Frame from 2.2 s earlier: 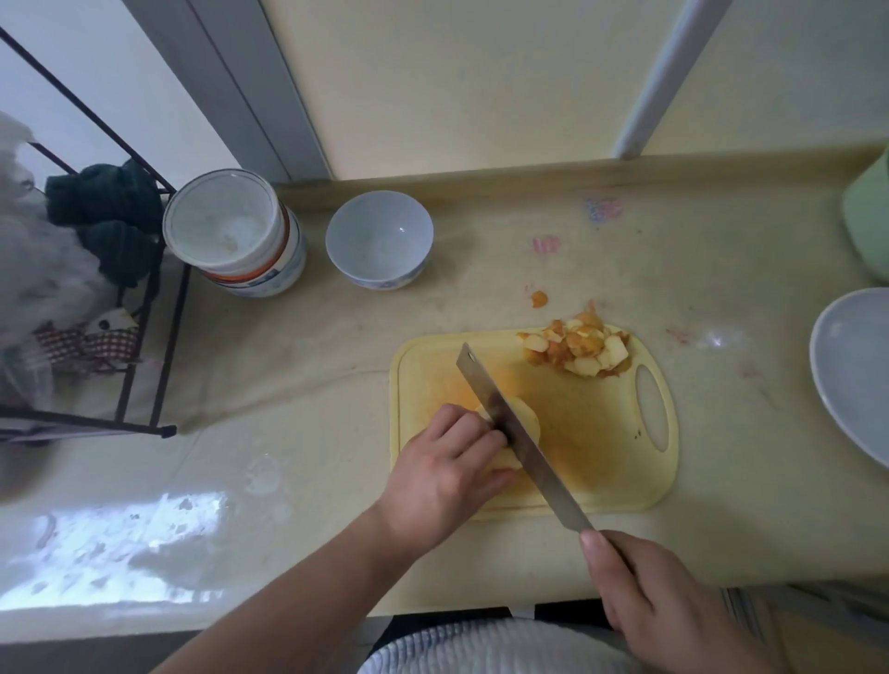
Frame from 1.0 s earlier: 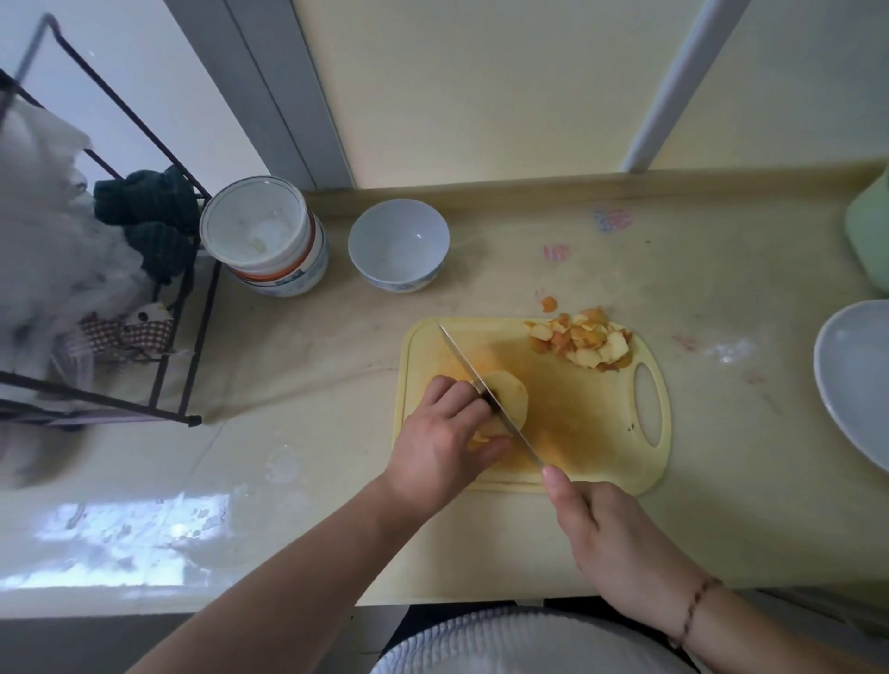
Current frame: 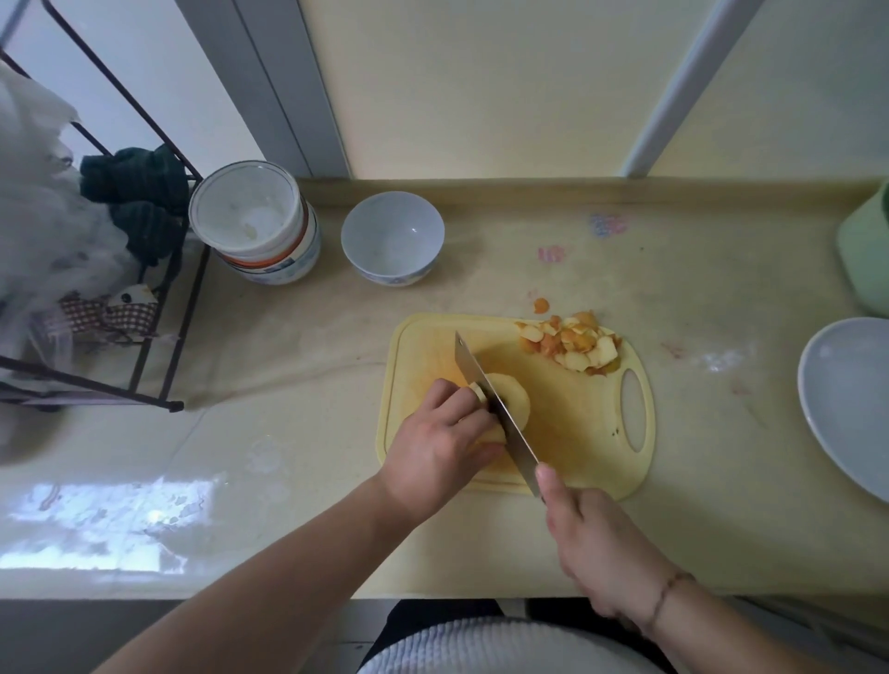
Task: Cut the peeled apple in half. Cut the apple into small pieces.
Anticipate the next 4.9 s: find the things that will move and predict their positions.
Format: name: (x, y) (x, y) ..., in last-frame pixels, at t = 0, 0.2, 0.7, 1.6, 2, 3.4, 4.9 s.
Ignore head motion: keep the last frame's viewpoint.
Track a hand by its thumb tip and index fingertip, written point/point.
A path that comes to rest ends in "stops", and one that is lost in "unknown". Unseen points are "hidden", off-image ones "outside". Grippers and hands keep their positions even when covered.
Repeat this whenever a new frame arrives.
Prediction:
cleaver with wooden handle: (510, 434) (487, 412) (599, 385) (624, 430) (617, 431) (618, 428) (597, 417)
peeled apple half: (483, 424) (470, 421) (449, 419) (432, 419) (432, 419) (432, 419) (450, 356)
peeled apple half: (510, 402) (510, 402) (510, 402) (555, 422) (542, 428) (554, 418) (527, 438)
left hand: (499, 439)/(494, 416) (491, 437)/(472, 413) (454, 461)/(446, 387) (538, 410)/(507, 409) (533, 480)/(509, 412) (562, 447)/(543, 389) (462, 381)/(451, 319)
right hand: (537, 465)/(564, 535) (516, 454)/(535, 516) (643, 452)/(637, 521) (678, 490)/(672, 555) (665, 487)/(674, 550) (672, 473)/(693, 532) (632, 462)/(650, 528)

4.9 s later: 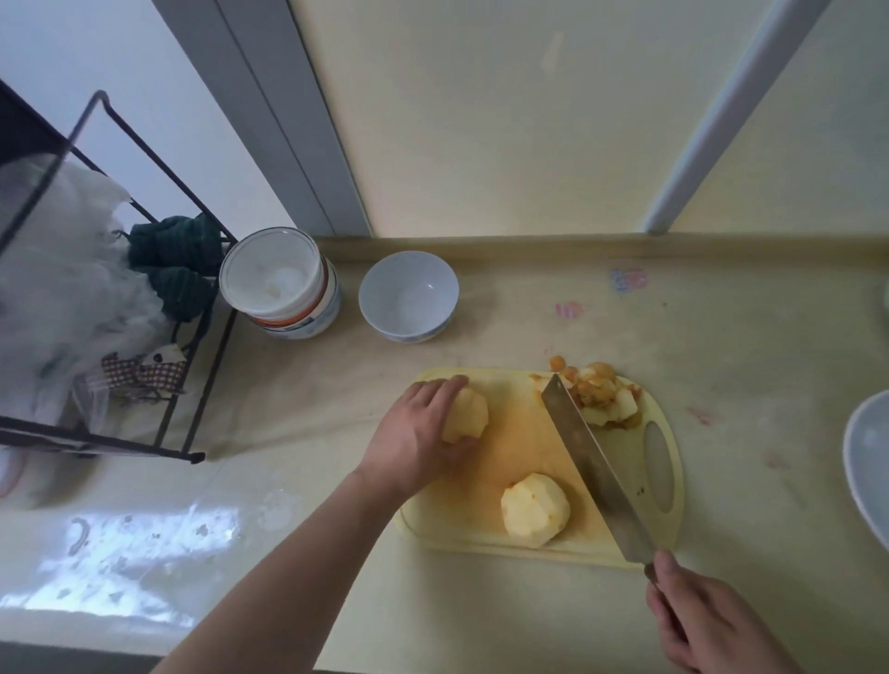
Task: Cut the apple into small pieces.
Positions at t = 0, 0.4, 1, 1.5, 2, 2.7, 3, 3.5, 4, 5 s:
cleaver with wooden handle: (610, 496) (605, 502) (581, 509) (582, 516) (579, 506) (586, 510) (581, 504) (569, 506) (560, 489) (559, 502)
left hand: (473, 442)/(463, 378) (568, 583)/(560, 498) (545, 542)/(561, 509) (542, 541)/(552, 499) (544, 540)/(553, 495) (543, 536)/(551, 498) (544, 537)/(551, 501) (532, 534)/(538, 497) stops
right hand: (646, 555)/(669, 629) (641, 560)/(657, 627) (616, 563)/(642, 631) (634, 572)/(646, 645) (630, 558)/(657, 622) (641, 570)/(666, 635) (642, 553)/(656, 624) (620, 570)/(641, 628) (612, 536)/(634, 605) (609, 555)/(645, 617)

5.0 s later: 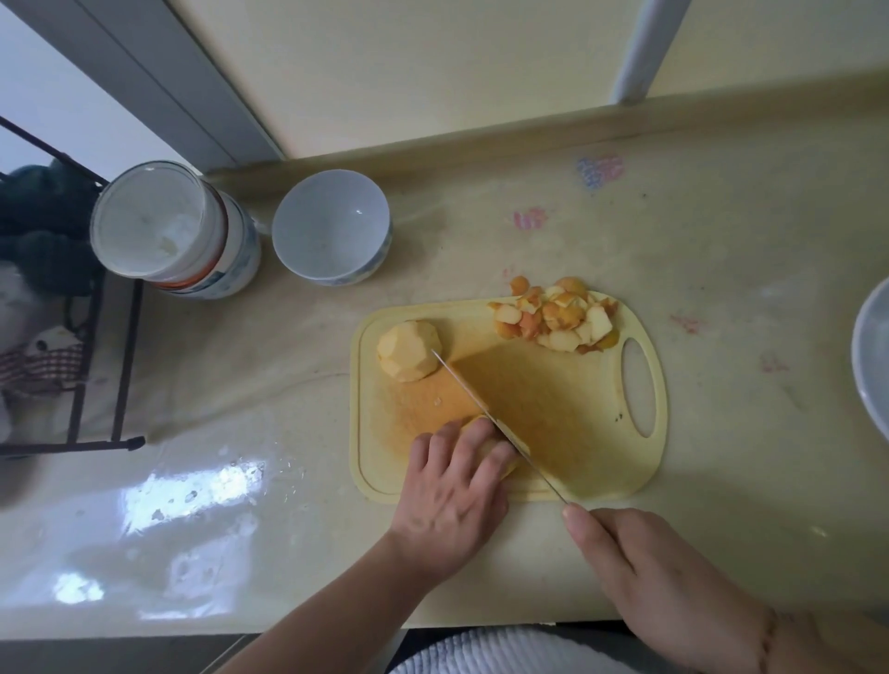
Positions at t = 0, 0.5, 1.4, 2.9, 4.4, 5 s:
right hand: (572, 506)/(618, 561) (592, 513)/(612, 567) (577, 489)/(622, 544) (588, 498)/(618, 550) (626, 527)/(627, 557) (573, 482)/(598, 537)

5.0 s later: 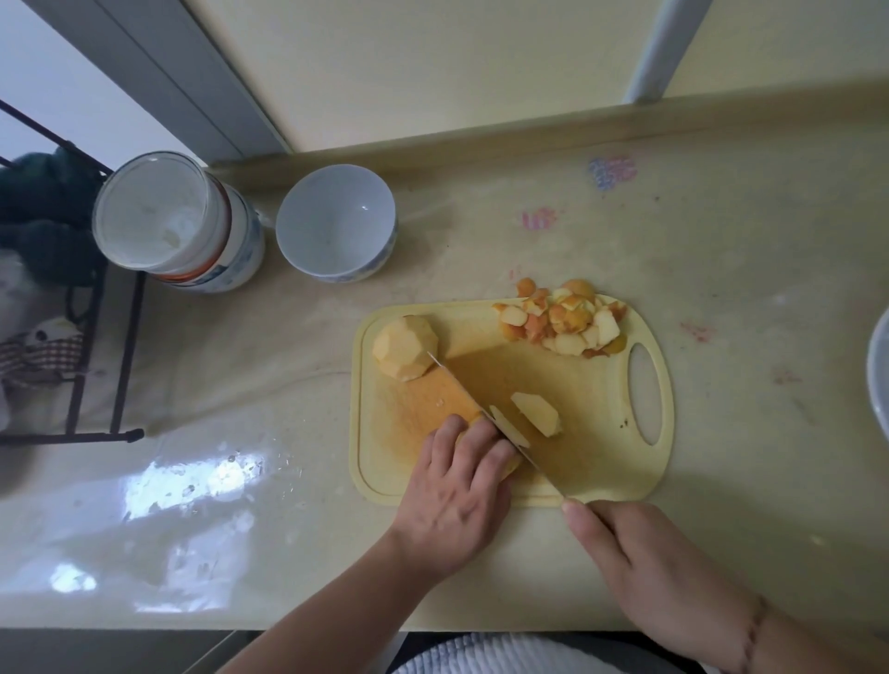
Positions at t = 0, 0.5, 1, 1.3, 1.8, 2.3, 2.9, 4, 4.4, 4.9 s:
cleaver with wooden handle: (515, 446) (532, 458) (526, 437) (530, 461) (530, 465) (522, 433) (547, 445) (561, 462) (575, 428) (685, 390)
left hand: (505, 473)/(507, 433) (507, 471)/(508, 437) (509, 472)/(507, 437) (508, 469)/(507, 434) (509, 471)/(506, 434) (505, 480)/(504, 438) (541, 512)/(529, 478) (607, 462)/(529, 452) (555, 452)/(545, 429) (557, 466)/(540, 420)
right hand: (576, 493)/(600, 549) (635, 558)/(618, 569) (583, 487)/(619, 555) (597, 519)/(631, 579) (610, 539)/(609, 570) (580, 485)/(619, 545) (620, 535)/(659, 566) (638, 558)/(642, 562) (651, 493)/(680, 562) (751, 417)/(765, 506)

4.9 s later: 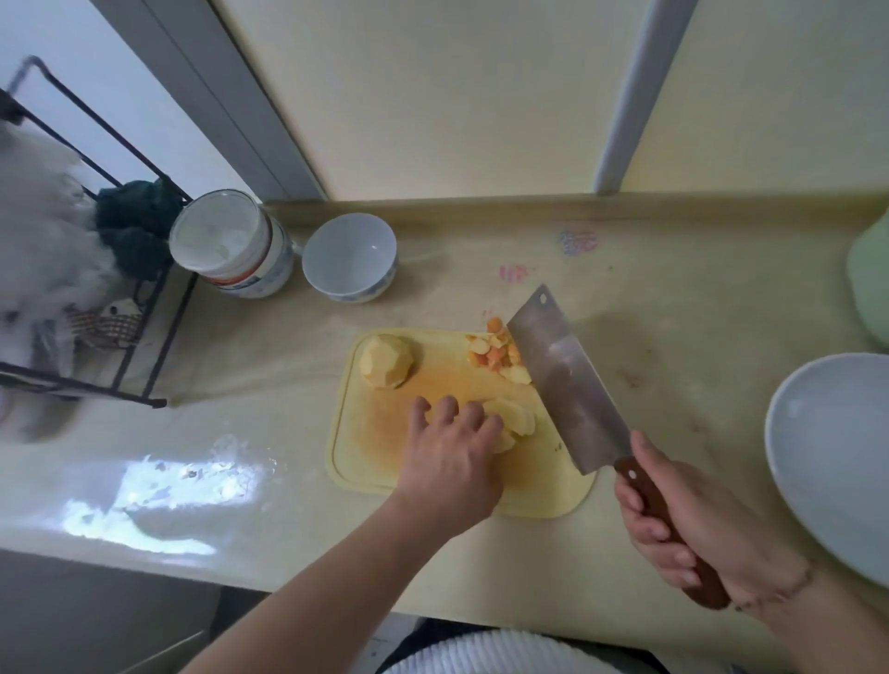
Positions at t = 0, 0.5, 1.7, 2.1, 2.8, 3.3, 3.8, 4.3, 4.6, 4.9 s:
cleaver with wooden handle: (582, 407) (607, 416) (475, 446) (475, 449) (476, 444) (467, 435) (472, 442) (470, 441) (461, 429) (466, 436)
left hand: (496, 474)/(487, 433) (504, 435)/(528, 410) (465, 471)/(468, 445) stops
right hand: (623, 430)/(634, 506) (656, 443)/(666, 520) (502, 493)/(546, 554) (507, 496)/(549, 557) (506, 499)/(548, 558) (498, 469)/(526, 536) (502, 492)/(545, 553) (501, 486)/(540, 552) (490, 471)/(518, 532) (496, 488)/(540, 547)

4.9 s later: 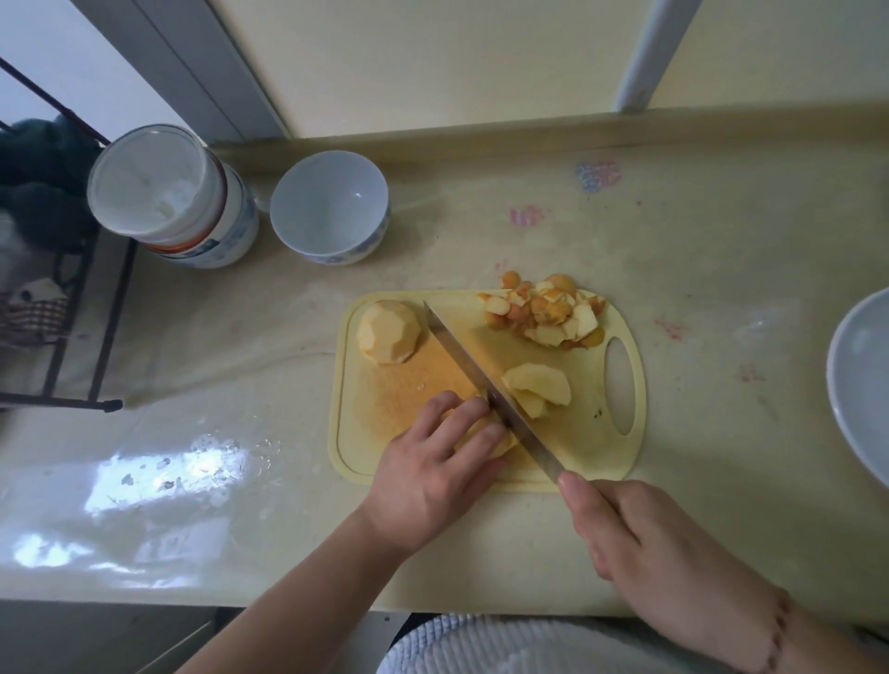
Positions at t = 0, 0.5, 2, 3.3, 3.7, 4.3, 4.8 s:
cleaver with wooden handle: (511, 417) (511, 429) (501, 414) (499, 403) (504, 420) (493, 400) (502, 421)
right hand: (569, 482)/(612, 539) (567, 495)/(617, 558) (554, 470)/(594, 533) (547, 446)/(586, 516) (561, 492)/(610, 546) (543, 442)/(577, 514) (557, 482)/(602, 540)

